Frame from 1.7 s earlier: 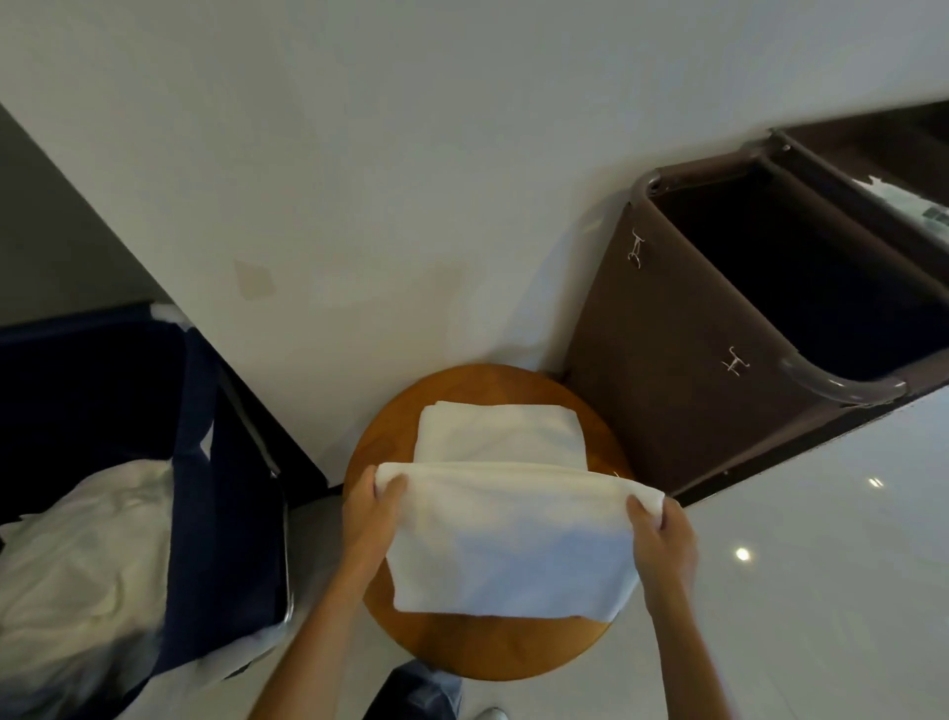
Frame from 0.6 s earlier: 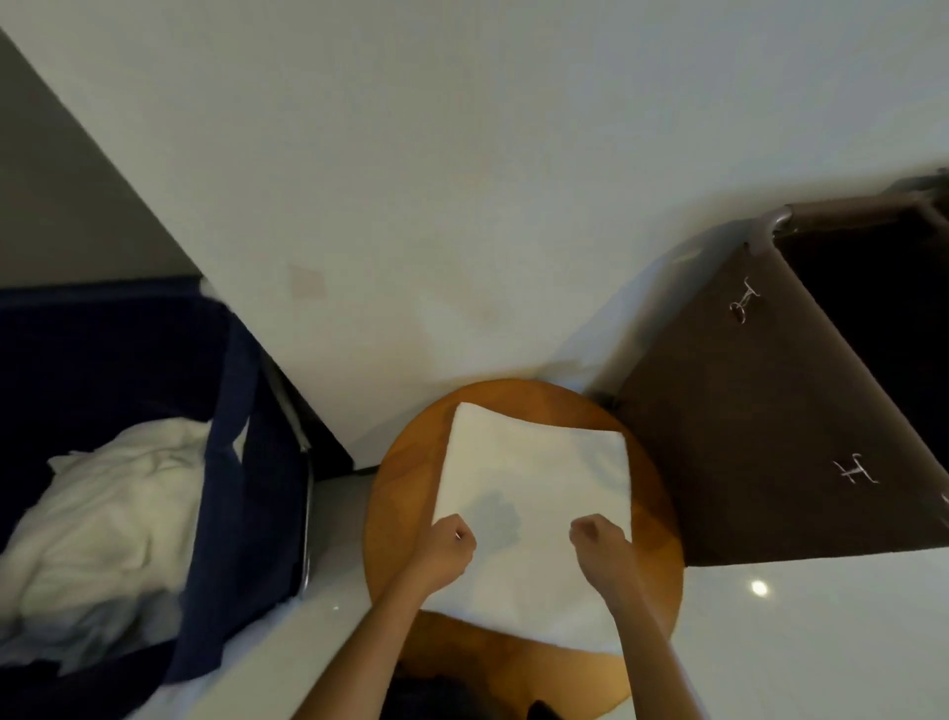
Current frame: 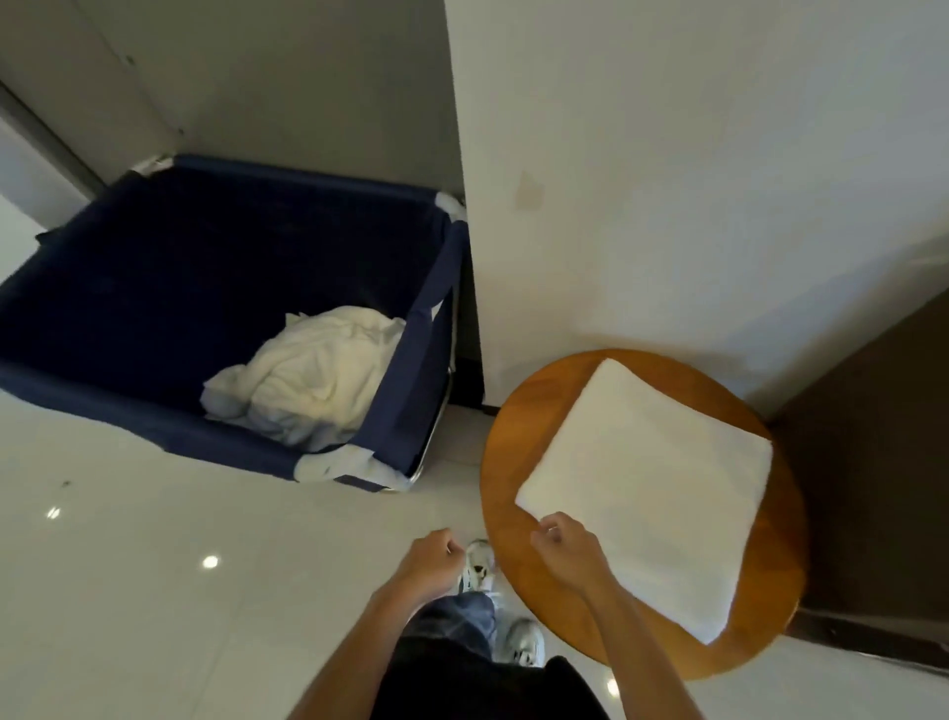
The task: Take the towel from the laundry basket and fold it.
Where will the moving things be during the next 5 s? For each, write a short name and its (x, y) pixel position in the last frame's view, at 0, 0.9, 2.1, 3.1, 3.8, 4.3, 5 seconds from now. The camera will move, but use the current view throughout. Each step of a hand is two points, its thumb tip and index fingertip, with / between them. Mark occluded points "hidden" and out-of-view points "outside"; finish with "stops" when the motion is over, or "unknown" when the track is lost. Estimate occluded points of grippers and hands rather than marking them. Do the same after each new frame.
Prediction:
loose white towel: (319, 368) (319, 368) (319, 368) (319, 356) (235, 323) (199, 333) (142, 232)
left hand: (452, 549)/(456, 563) (132, 559)/(150, 562) (167, 345)/(158, 348) (208, 367)/(212, 376) (198, 325)/(211, 322) (134, 260)/(154, 258) (88, 204)/(70, 201)
right hand: (537, 528)/(538, 521) (202, 513)/(213, 512) (215, 344)/(209, 348) (268, 359)/(279, 358) (182, 312)/(178, 310) (201, 313)/(217, 305) (60, 99)/(46, 93)

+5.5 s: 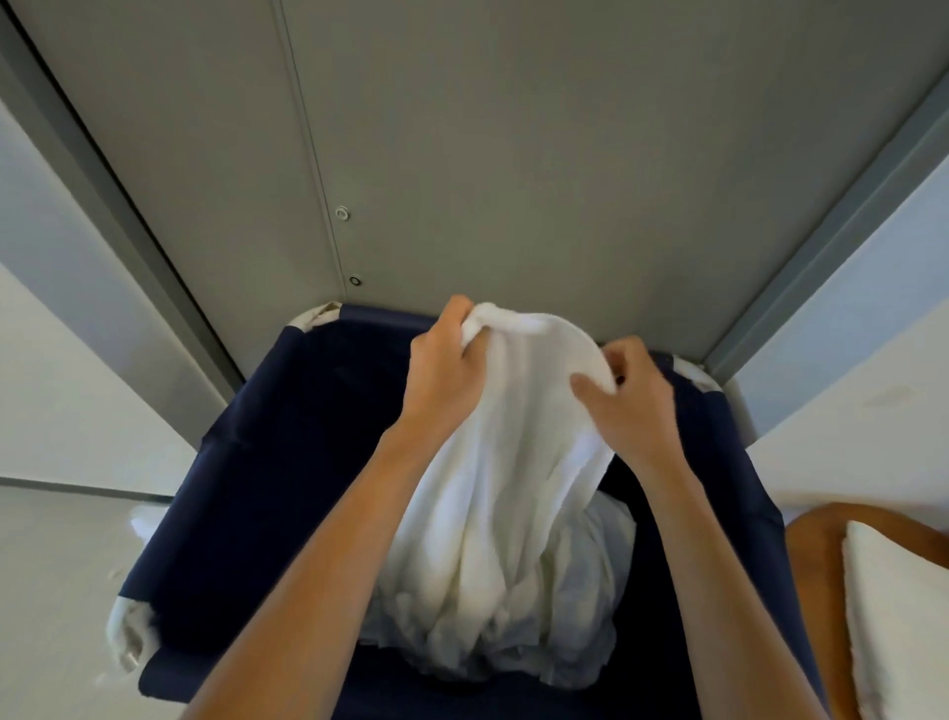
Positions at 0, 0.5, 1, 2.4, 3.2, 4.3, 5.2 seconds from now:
loose white towel: (504, 453) (489, 465) (511, 410) (487, 452) (465, 439) (480, 489) (441, 491)
left hand: (469, 328)/(477, 337) (508, 348)/(506, 353) (453, 239)/(461, 244) (518, 328)/(508, 342) (406, 285)/(410, 301) (469, 413)/(466, 404) (461, 406)/(471, 400)
right hand: (577, 374)/(595, 370) (558, 331)/(561, 350) (663, 252)/(625, 229) (558, 358)/(558, 366) (537, 406)/(546, 409) (560, 406)/(559, 409) (500, 495)/(496, 483)

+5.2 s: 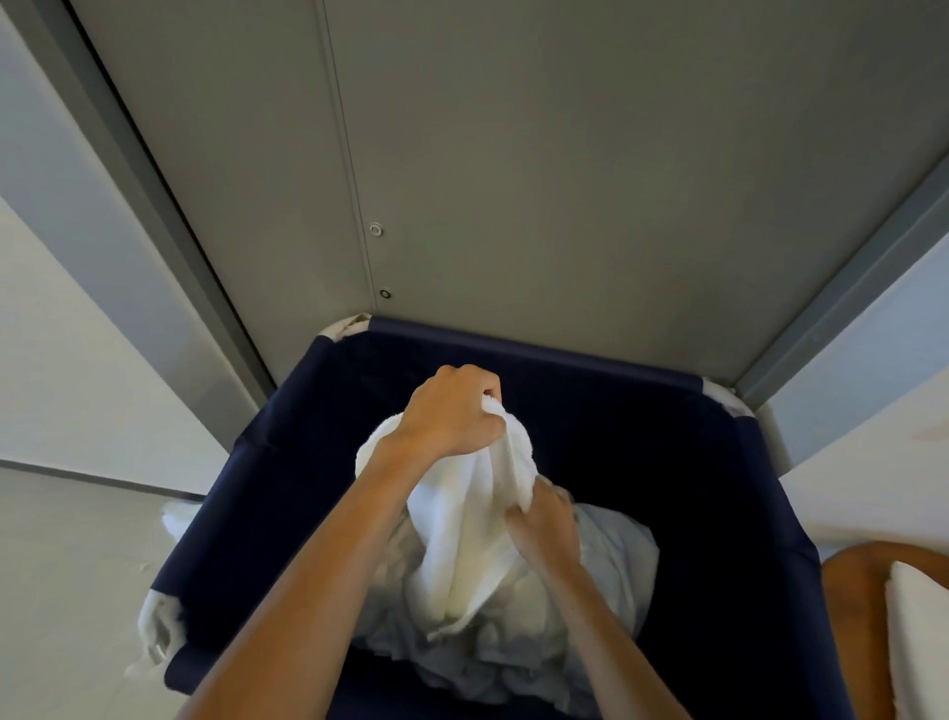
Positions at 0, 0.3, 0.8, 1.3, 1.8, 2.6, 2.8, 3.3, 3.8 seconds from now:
loose white towel: (463, 505) (473, 505) (500, 551) (502, 528) (509, 552) (511, 549) (511, 548) (512, 550) (513, 541)
left hand: (485, 421)/(495, 415) (431, 429)/(426, 410) (515, 474)/(517, 481) (452, 450)/(458, 445) (504, 476)/(514, 478) (544, 469)/(544, 475) (554, 473)/(546, 478) (554, 454)/(558, 457) (534, 438)/(544, 449)
right hand: (520, 512)/(516, 499) (559, 470)/(549, 471) (526, 475)/(532, 466) (556, 487)/(561, 489) (547, 492)/(547, 488) (572, 473)/(565, 472) (581, 467)/(575, 466) (573, 459)/(569, 462) (564, 468)/(567, 469)

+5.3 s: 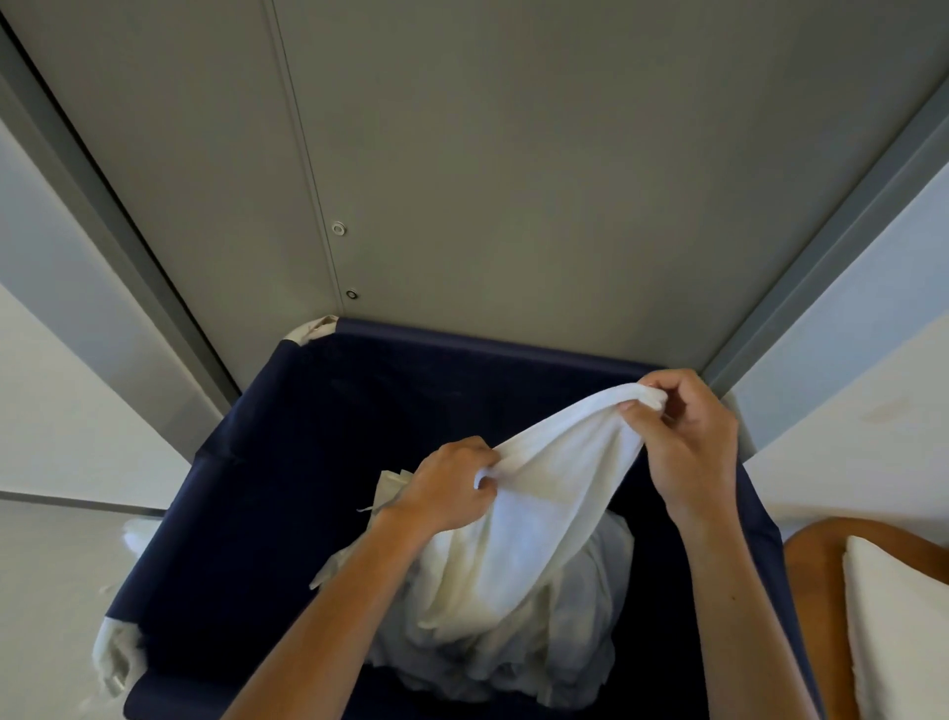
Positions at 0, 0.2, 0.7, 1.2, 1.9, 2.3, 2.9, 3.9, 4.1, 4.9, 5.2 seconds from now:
loose white towel: (522, 512) (529, 520) (517, 518) (519, 520) (495, 562) (486, 551) (507, 546) (528, 533) (529, 532) (537, 536) (541, 539)
left hand: (493, 476)/(492, 476) (526, 472)/(496, 485) (464, 473)/(477, 467) (423, 497)/(435, 495) (485, 477)/(498, 490) (441, 512)/(453, 509) (451, 526)/(453, 492) (477, 550)/(443, 500) (460, 530)/(445, 486) (437, 519)/(426, 500) (401, 569)/(452, 519)
right hand: (625, 403)/(631, 397) (617, 403)/(626, 396) (620, 428)/(622, 425) (648, 418)/(647, 410) (523, 501)/(513, 494) (534, 500)/(532, 493) (565, 490)/(564, 487) (599, 467)/(597, 458) (594, 461)/(595, 453) (639, 456)/(636, 444) (652, 460)/(649, 447)

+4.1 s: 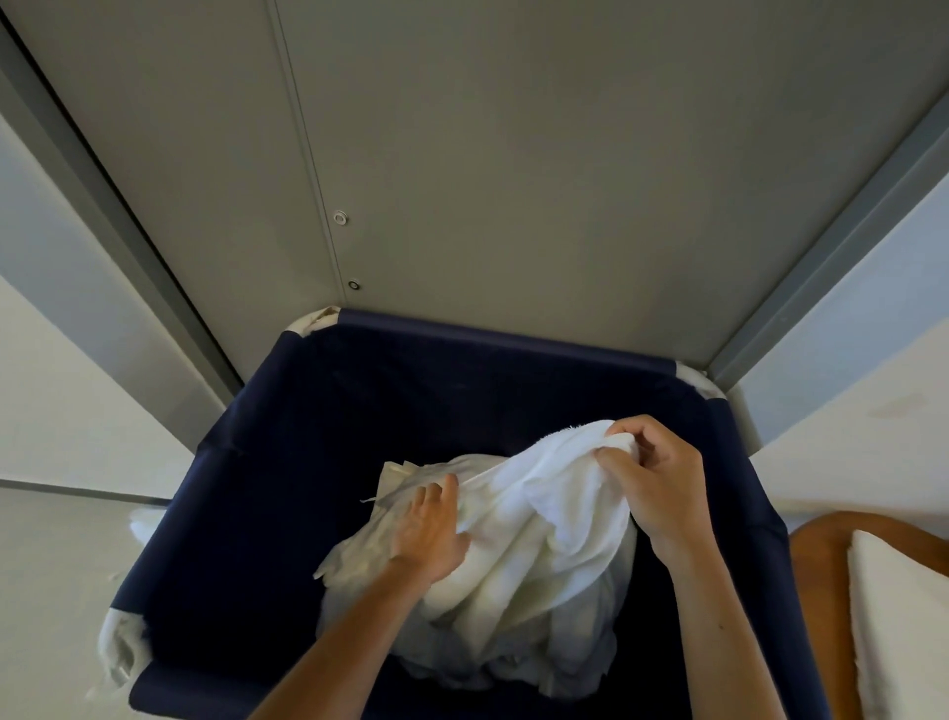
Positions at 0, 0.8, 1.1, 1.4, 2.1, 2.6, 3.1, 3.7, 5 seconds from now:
loose white towel: (534, 527) (542, 531) (545, 534) (541, 537) (516, 545) (499, 535) (501, 579) (501, 554) (505, 563)
left hand: (464, 523)/(448, 479) (440, 512)/(430, 494) (404, 562)/(456, 512) (426, 530)/(451, 491) (378, 515)/(370, 525) (289, 529)/(297, 512) (372, 547)/(375, 558) (426, 516)/(430, 526) (535, 510)/(536, 484)
right hand: (601, 456)/(602, 449) (647, 451)/(644, 439) (659, 455)/(657, 442) (653, 464)/(646, 449) (633, 473)/(631, 462) (719, 480)/(717, 476) (634, 546)/(634, 546) (594, 499)/(588, 510) (568, 498)/(556, 491)

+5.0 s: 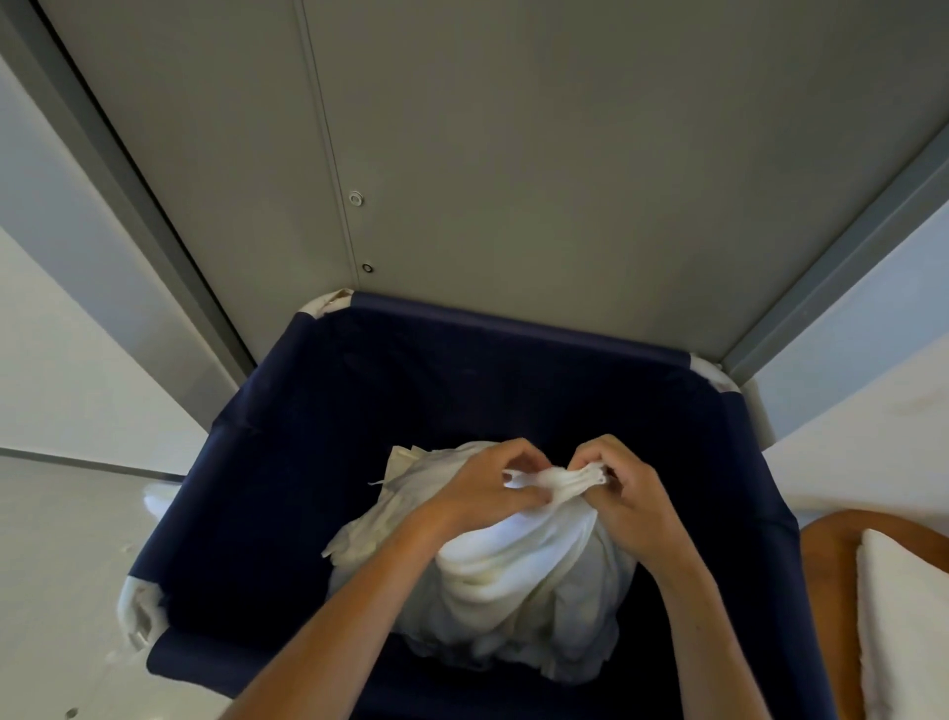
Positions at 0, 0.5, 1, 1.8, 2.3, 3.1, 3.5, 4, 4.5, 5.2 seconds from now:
loose white towel: (516, 546) (512, 552) (515, 536) (513, 526) (508, 520) (487, 433) (496, 402) (487, 471) (500, 445) (487, 432)
left hand: (547, 495)/(548, 470) (545, 467)/(541, 479) (483, 458)/(502, 451) (375, 487)/(377, 477) (374, 468)/(394, 461) (336, 306)/(367, 285) (297, 276)/(329, 259) (315, 301)/(348, 282) (340, 321)/(352, 296) (339, 311)/(347, 300)
right hand: (581, 485)/(570, 476) (568, 484)/(571, 476) (582, 488)/(577, 477) (633, 476)/(629, 461) (643, 475)/(638, 462) (703, 369)/(706, 356) (704, 341)/(703, 324) (701, 348)/(701, 339) (679, 369)/(666, 337) (639, 393)/(661, 362)

